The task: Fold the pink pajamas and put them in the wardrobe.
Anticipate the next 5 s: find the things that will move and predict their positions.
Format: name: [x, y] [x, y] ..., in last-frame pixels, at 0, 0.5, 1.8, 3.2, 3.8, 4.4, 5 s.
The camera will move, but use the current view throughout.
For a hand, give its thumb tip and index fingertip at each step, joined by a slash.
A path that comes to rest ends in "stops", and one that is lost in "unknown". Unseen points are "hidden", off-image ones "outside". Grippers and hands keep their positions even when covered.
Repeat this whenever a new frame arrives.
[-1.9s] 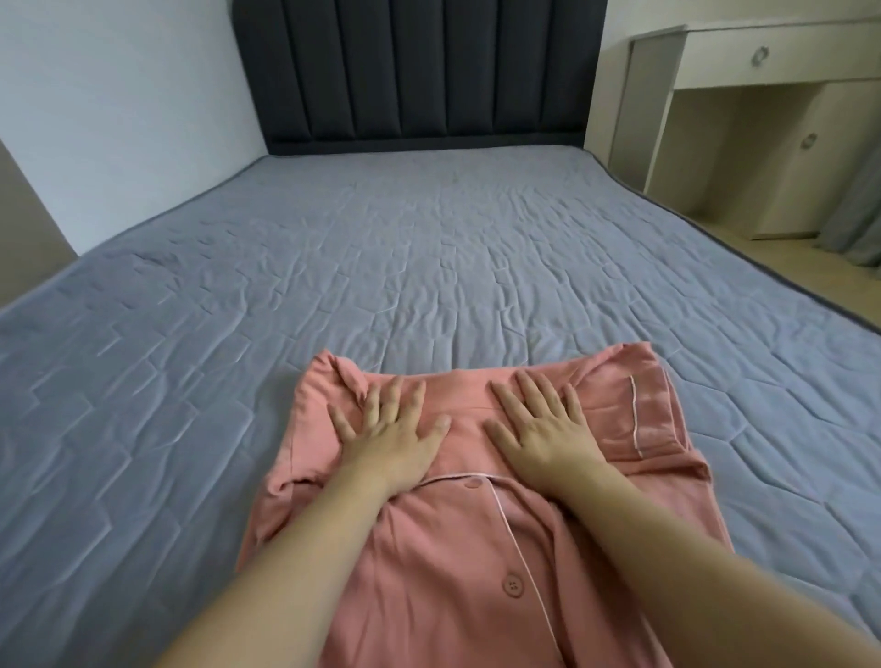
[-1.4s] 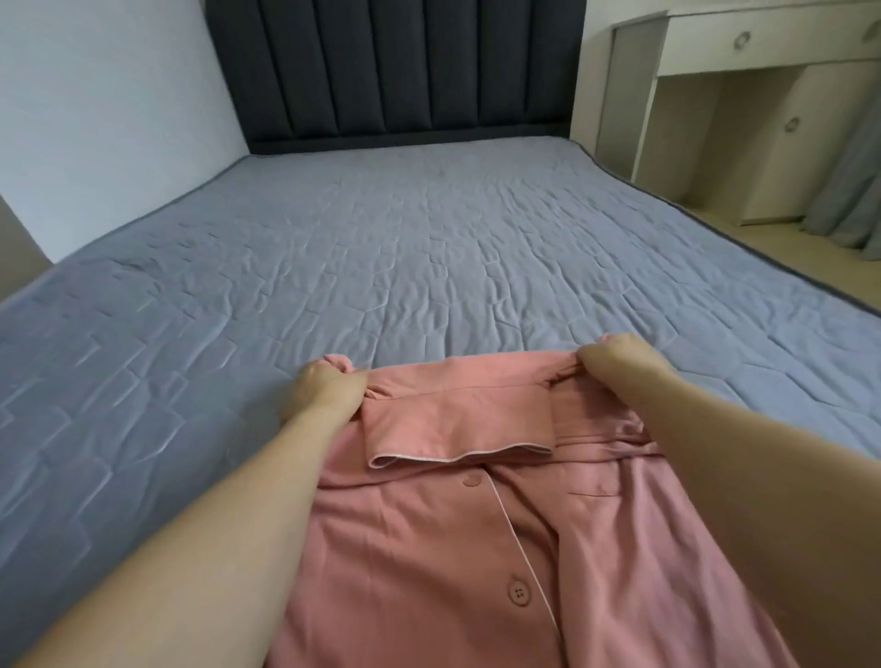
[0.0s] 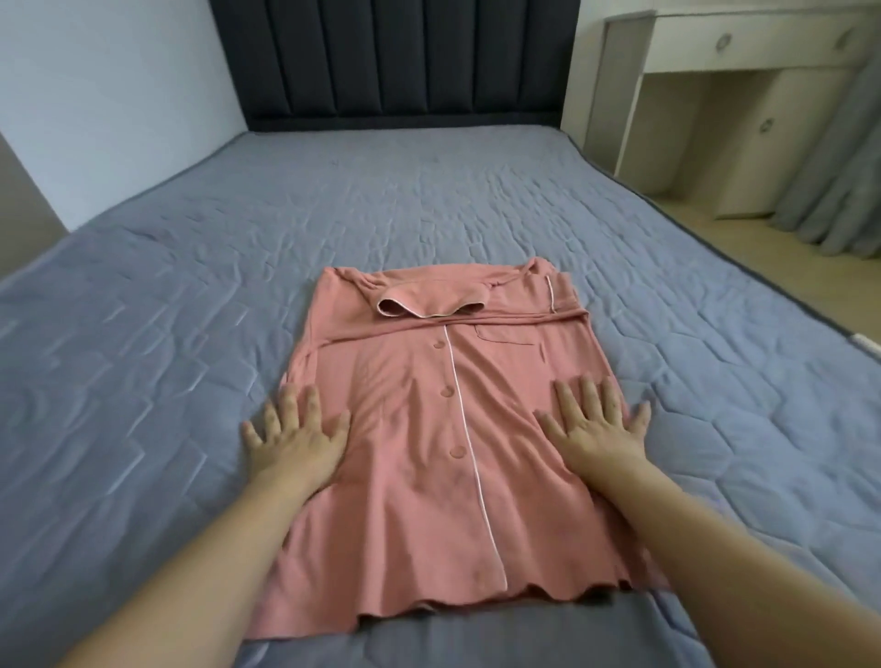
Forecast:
pink pajama top: [452, 427] [457, 437] [446, 398] [446, 338] [439, 341] [437, 337] [385, 330]
left hand: [344, 411]/[309, 383] [218, 469]/[210, 469] [257, 502]/[271, 467] [328, 266]/[319, 262] [443, 274]/[428, 255] [360, 301]/[333, 281] [314, 337]/[322, 338]
right hand: [538, 411]/[561, 376] [654, 448]/[690, 458] [660, 473]/[651, 453] [554, 252]/[564, 250] [494, 248]/[495, 236] [505, 291]/[522, 278] [314, 256]/[326, 270]

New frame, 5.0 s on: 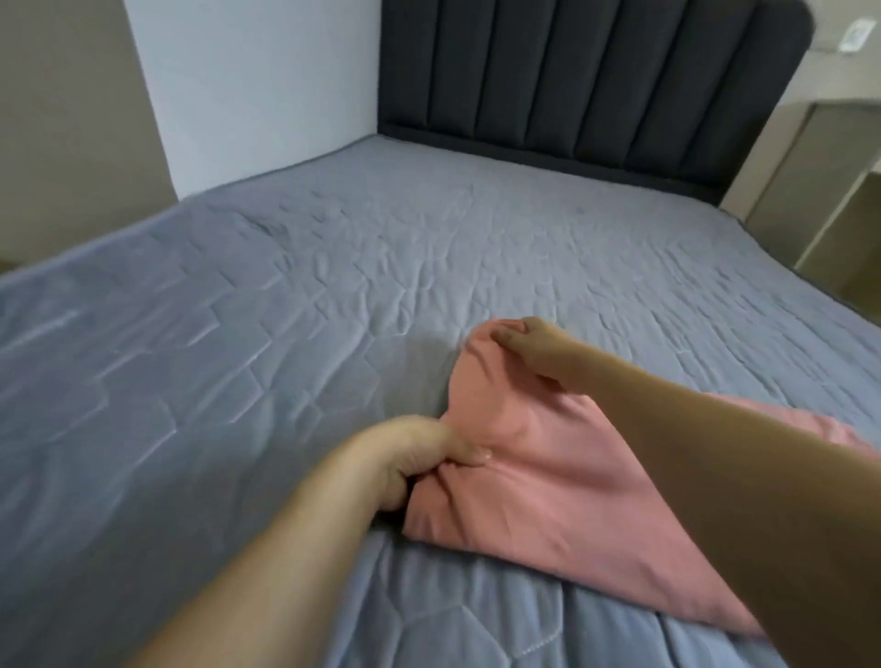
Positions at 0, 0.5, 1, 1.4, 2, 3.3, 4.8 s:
pink pajama top: [592, 489] outside outside outside [499, 614] [500, 600] [496, 610]
left hand: [487, 476]/[487, 469] outside outside outside [420, 551]/[354, 599] outside [305, 528]/[296, 515]
right hand: [490, 326]/[493, 347] outside outside outside [516, 335]/[518, 389] [538, 407]/[572, 378] [566, 420]/[579, 440]

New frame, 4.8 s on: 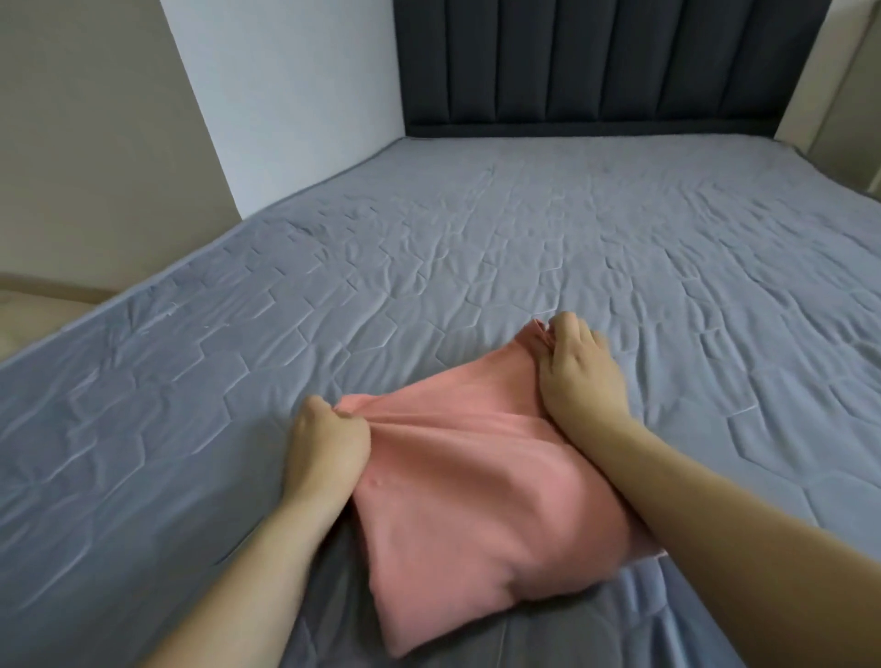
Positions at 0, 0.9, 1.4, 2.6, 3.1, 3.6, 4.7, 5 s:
pink pajama top: [489, 482] [500, 491] [505, 501] hidden hidden hidden hidden outside
left hand: [337, 424]/[332, 419] [548, 538]/[480, 459] [450, 408]/[414, 429] unknown
right hand: [538, 331]/[555, 348] [546, 358]/[553, 355] [532, 360]/[549, 362] unknown

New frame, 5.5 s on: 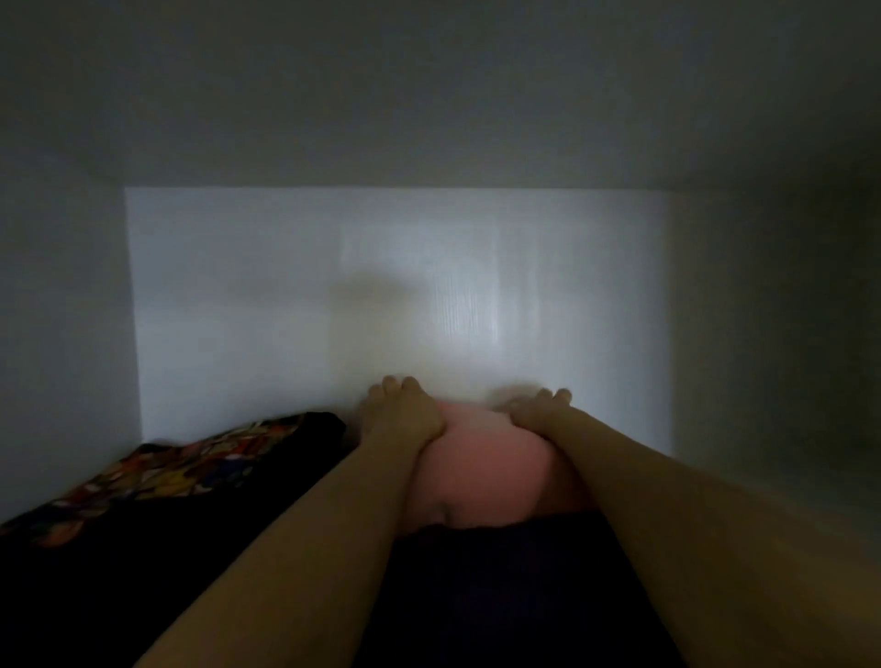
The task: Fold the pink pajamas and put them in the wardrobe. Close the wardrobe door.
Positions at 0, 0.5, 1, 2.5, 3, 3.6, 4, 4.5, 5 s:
pink pajama top: [482, 468] [482, 469] [464, 535] stops
left hand: [420, 408]/[407, 394] [424, 419]/[402, 407] [152, 578]/[129, 474] unknown
right hand: [511, 406]/[523, 395] [511, 405]/[521, 406] [504, 486]/[499, 412] unknown

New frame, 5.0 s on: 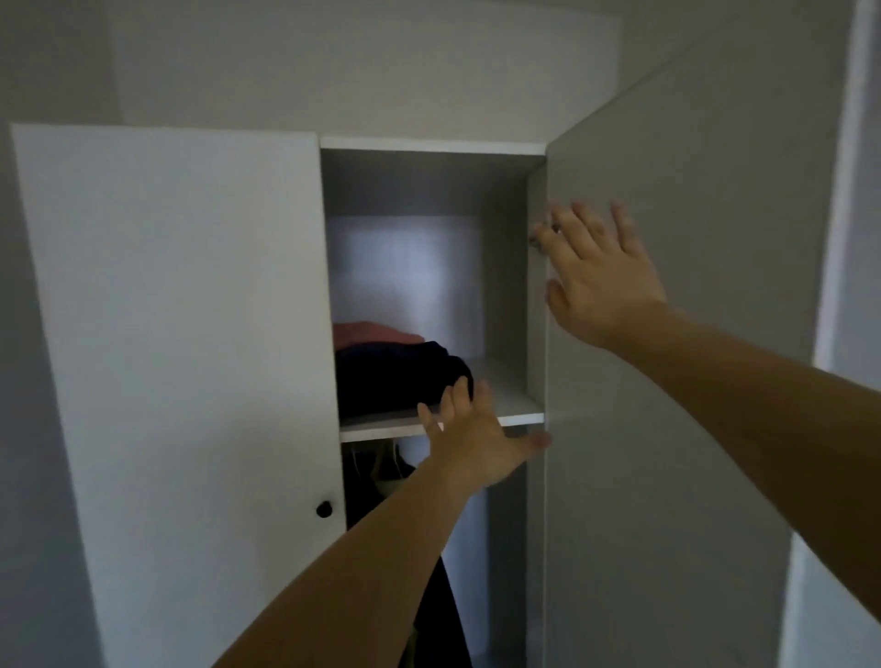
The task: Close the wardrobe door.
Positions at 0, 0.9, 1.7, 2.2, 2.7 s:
white wardrobe door: [674, 482] [645, 536] [456, 485] [456, 455] [459, 436]
left hand: [551, 433]/[479, 372] [689, 480]/[656, 448] [360, 432]/[331, 358] [351, 410]/[334, 338] [353, 401]/[339, 343]
right hand: [551, 276]/[545, 218] [640, 271]/[660, 218] [371, 388]/[384, 322] [373, 420]/[380, 341] [378, 422]/[385, 347]

